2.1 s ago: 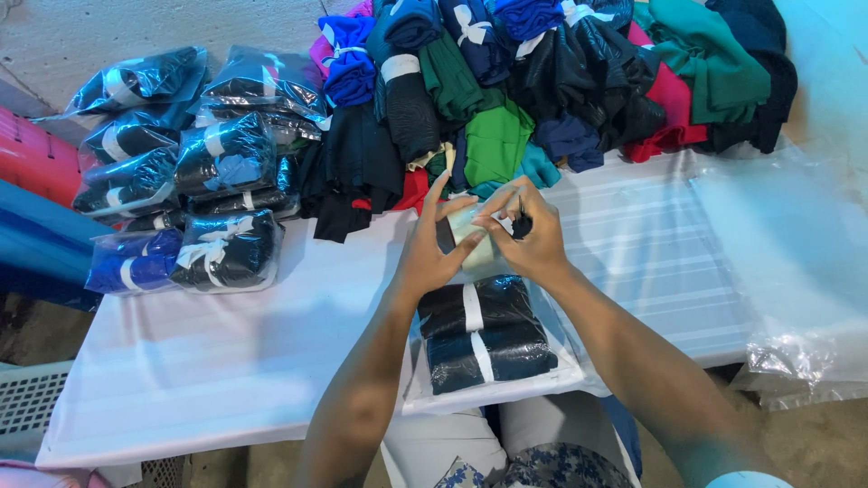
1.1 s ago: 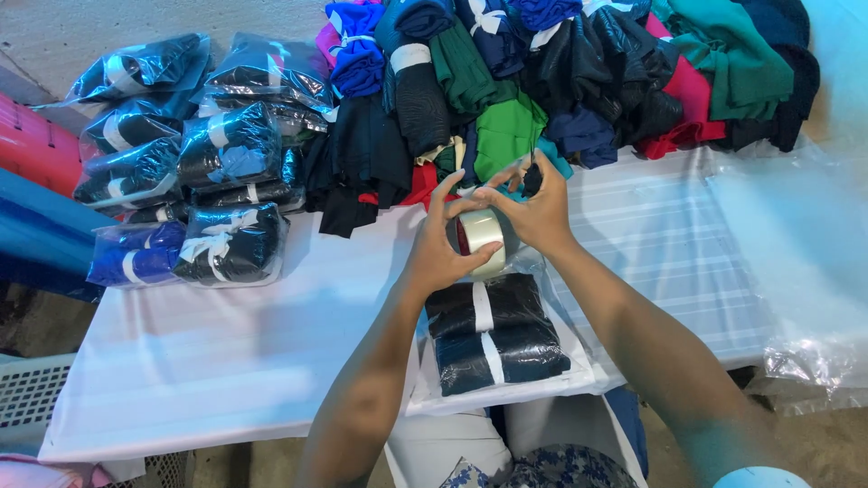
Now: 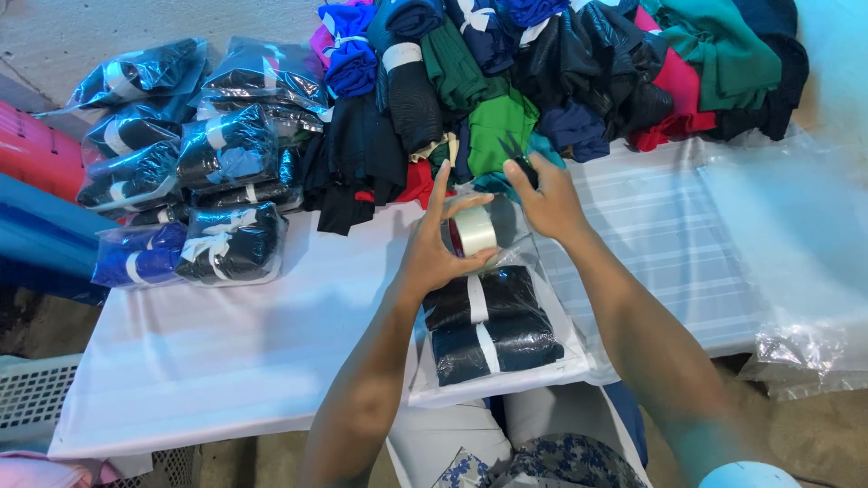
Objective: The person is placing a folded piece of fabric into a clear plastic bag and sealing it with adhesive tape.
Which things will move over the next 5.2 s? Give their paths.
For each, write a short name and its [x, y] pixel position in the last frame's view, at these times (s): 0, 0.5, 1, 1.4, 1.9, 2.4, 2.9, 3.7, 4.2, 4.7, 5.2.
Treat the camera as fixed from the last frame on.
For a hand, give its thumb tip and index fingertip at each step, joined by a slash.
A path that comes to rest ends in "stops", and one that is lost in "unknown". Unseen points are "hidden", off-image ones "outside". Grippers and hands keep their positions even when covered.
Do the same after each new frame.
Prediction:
roll of clear adhesive tape: [472, 233] [468, 234] [470, 237] [471, 239] [472, 241] [474, 247] [473, 245] [473, 246] [464, 236] [472, 217] [573, 198]
small black thread snips: [521, 163] [554, 191] [524, 207] [516, 210] [513, 211] [506, 218] [505, 218] [499, 223] [542, 189] [504, 197] [641, 150]
left hand: [499, 252]/[450, 162] [494, 247]/[431, 162] [495, 251]/[439, 165] [496, 256]/[444, 168] [498, 257]/[451, 169] [499, 257]/[450, 170] [497, 259]/[448, 172] [495, 259]/[445, 172] [483, 241]/[409, 160] [434, 205]/[360, 158] [440, 226]/[428, 181]
right hand: [507, 160]/[526, 186] [533, 195]/[537, 191] [511, 211]/[514, 205] [507, 216]/[510, 206] [508, 215]/[513, 209] [496, 223]/[501, 213] [499, 219]/[508, 218] [490, 226]/[495, 221] [516, 215]/[519, 193] [466, 249]/[474, 200] [625, 186]/[649, 184]

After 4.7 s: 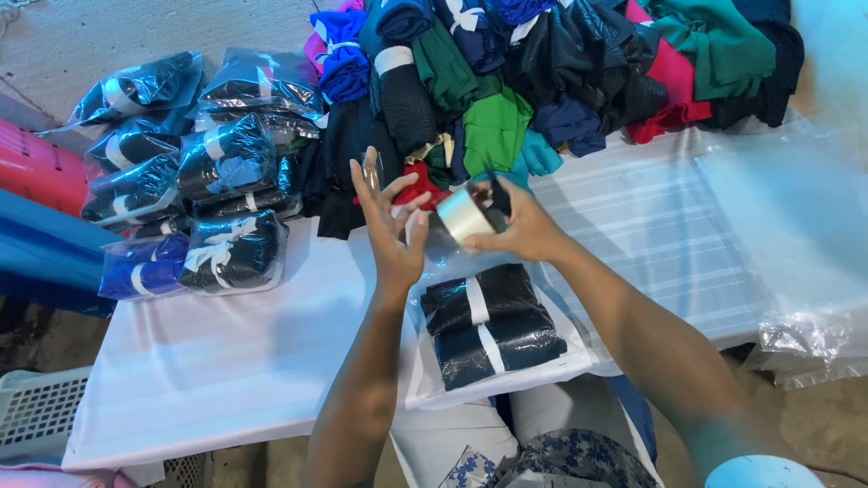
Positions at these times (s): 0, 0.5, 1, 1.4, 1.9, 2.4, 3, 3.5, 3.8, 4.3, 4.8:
roll of clear adhesive tape: [465, 216] [566, 193] [647, 175] stops
small black thread snips: [496, 195] [635, 142] [635, 161] stops
left hand: [426, 206]/[352, 162] [435, 226]/[422, 182] [415, 223]/[420, 182] [429, 228]/[422, 193] [431, 232]/[422, 200] [429, 232]/[426, 204] [435, 231]/[436, 191] [438, 234]/[451, 191] [435, 237]/[454, 193] [434, 238]/[459, 194] [437, 225]/[433, 183]
right hand: [461, 248]/[468, 199] [620, 179]/[644, 176] [541, 164]/[561, 133] [467, 222]/[465, 223] [471, 228]/[470, 226] [475, 227]/[472, 220] [475, 223]/[469, 218] [489, 219]/[480, 219] [492, 221]/[491, 224] [496, 217]/[496, 224] [487, 221]/[488, 219]

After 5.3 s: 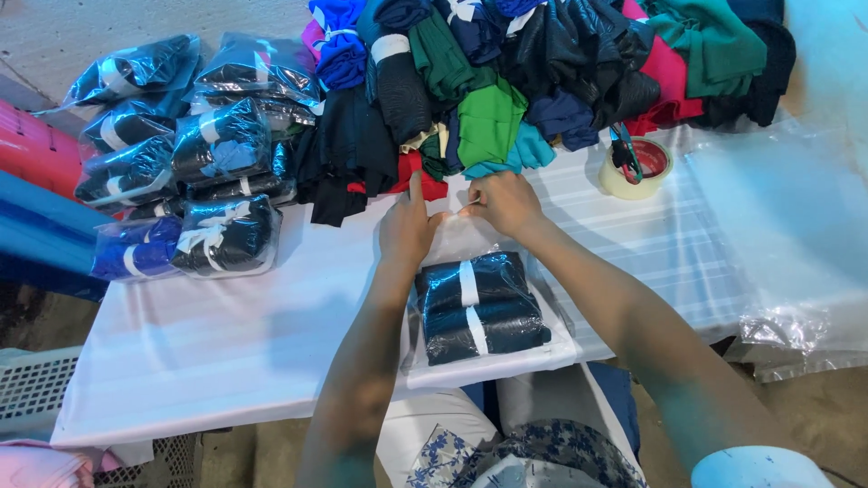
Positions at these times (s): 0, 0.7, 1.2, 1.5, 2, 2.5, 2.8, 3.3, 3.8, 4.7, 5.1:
left hand: [438, 214]/[415, 174] [429, 216]/[411, 182] [417, 224]/[416, 185] [417, 225]/[418, 183] [427, 221]/[438, 171] [421, 224]/[432, 172] [419, 227]/[438, 186] [428, 225]/[442, 186] [426, 220]/[425, 182] [418, 220]/[413, 193] [424, 211]/[416, 182]
right hand: [469, 212]/[475, 204] [479, 214]/[476, 206] [484, 212]/[477, 210] [490, 210]/[482, 210] [496, 210]/[500, 212] [497, 207]/[502, 209] [500, 210]/[501, 214] [500, 212]/[498, 215] [486, 202]/[488, 206] [489, 211]/[490, 210] [491, 208]/[491, 209]

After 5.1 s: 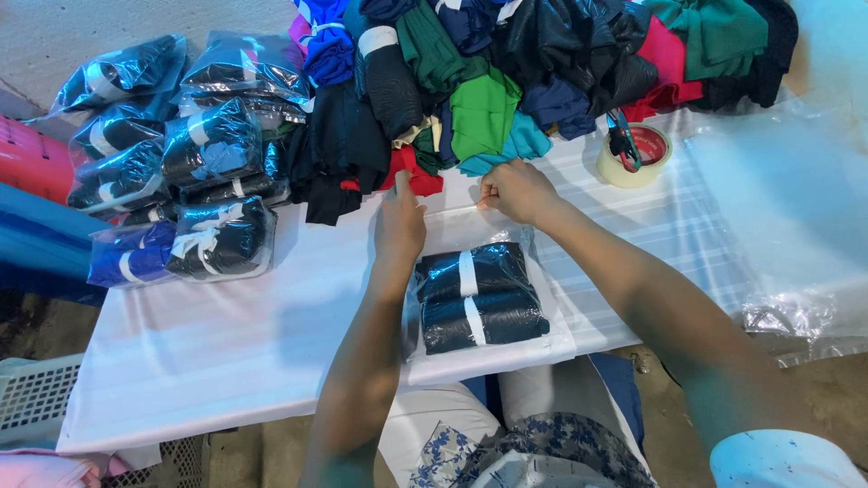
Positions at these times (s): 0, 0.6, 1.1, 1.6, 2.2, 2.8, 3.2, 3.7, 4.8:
left hand: [419, 209]/[410, 179] [425, 217]/[428, 181] [425, 217]/[436, 175] [423, 214]/[414, 165] [418, 220]/[417, 181] [414, 224]/[421, 166] [414, 228]/[443, 182] [416, 229]/[444, 184] [421, 226]/[429, 185]
right hand: [488, 203]/[488, 204] [490, 203]/[490, 205] [491, 202]/[488, 203] [498, 199]/[491, 201] [501, 205]/[497, 203] [501, 206]/[500, 204] [506, 207]/[502, 206] [512, 210]/[514, 217] [506, 211]/[501, 210]

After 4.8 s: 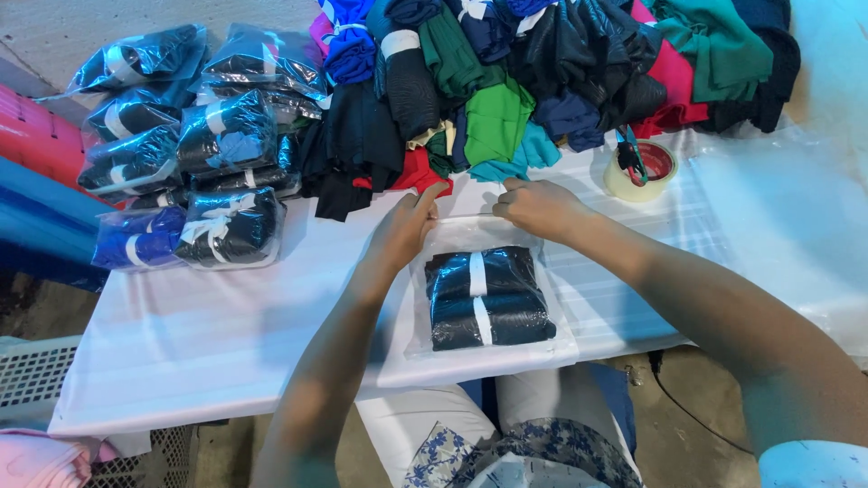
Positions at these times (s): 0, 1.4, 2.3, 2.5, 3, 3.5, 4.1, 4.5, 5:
left hand: [432, 224]/[443, 185] [453, 226]/[475, 177] [443, 227]/[479, 179] [441, 228]/[482, 183] [437, 236]/[479, 195] [449, 228]/[469, 179] [426, 227]/[433, 189] [426, 228]/[435, 195] [428, 226]/[438, 196]
right hand: [515, 216]/[510, 215] [502, 219]/[512, 219] [485, 204]/[493, 212] [486, 206]/[495, 207] [478, 205]/[492, 201] [478, 209]/[495, 205] [483, 214]/[497, 204] [497, 213]/[510, 210] [509, 215]/[503, 214]

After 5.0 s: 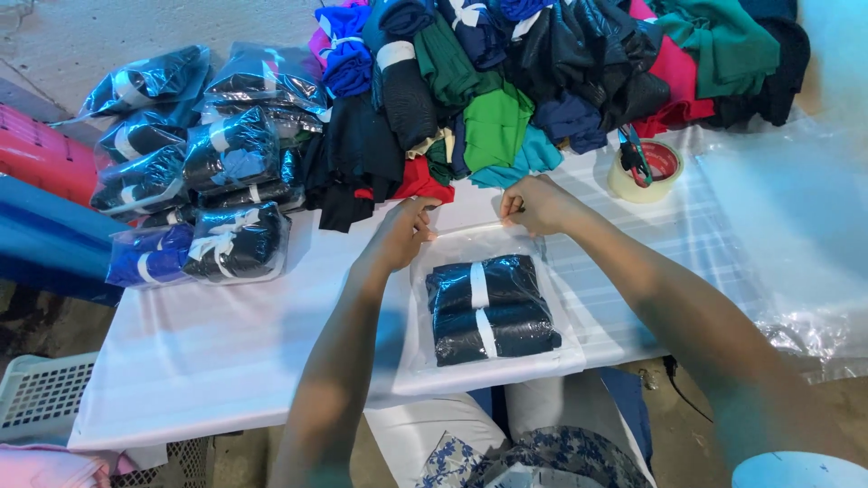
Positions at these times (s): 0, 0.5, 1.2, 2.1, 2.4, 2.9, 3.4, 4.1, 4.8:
left hand: [429, 234]/[438, 204] [430, 236]/[440, 200] [428, 244]/[461, 196] [435, 242]/[452, 197] [441, 235]/[434, 177] [440, 239]/[427, 182] [430, 241]/[425, 193] [435, 241]/[441, 184] [430, 246]/[445, 192]
right hand: [511, 221]/[504, 219] [514, 221]/[511, 220] [525, 224]/[518, 224] [523, 233]/[528, 237] [492, 220]/[515, 220] [494, 223]/[516, 215] [495, 225]/[510, 219] [496, 228]/[500, 227] [522, 229]/[504, 228]

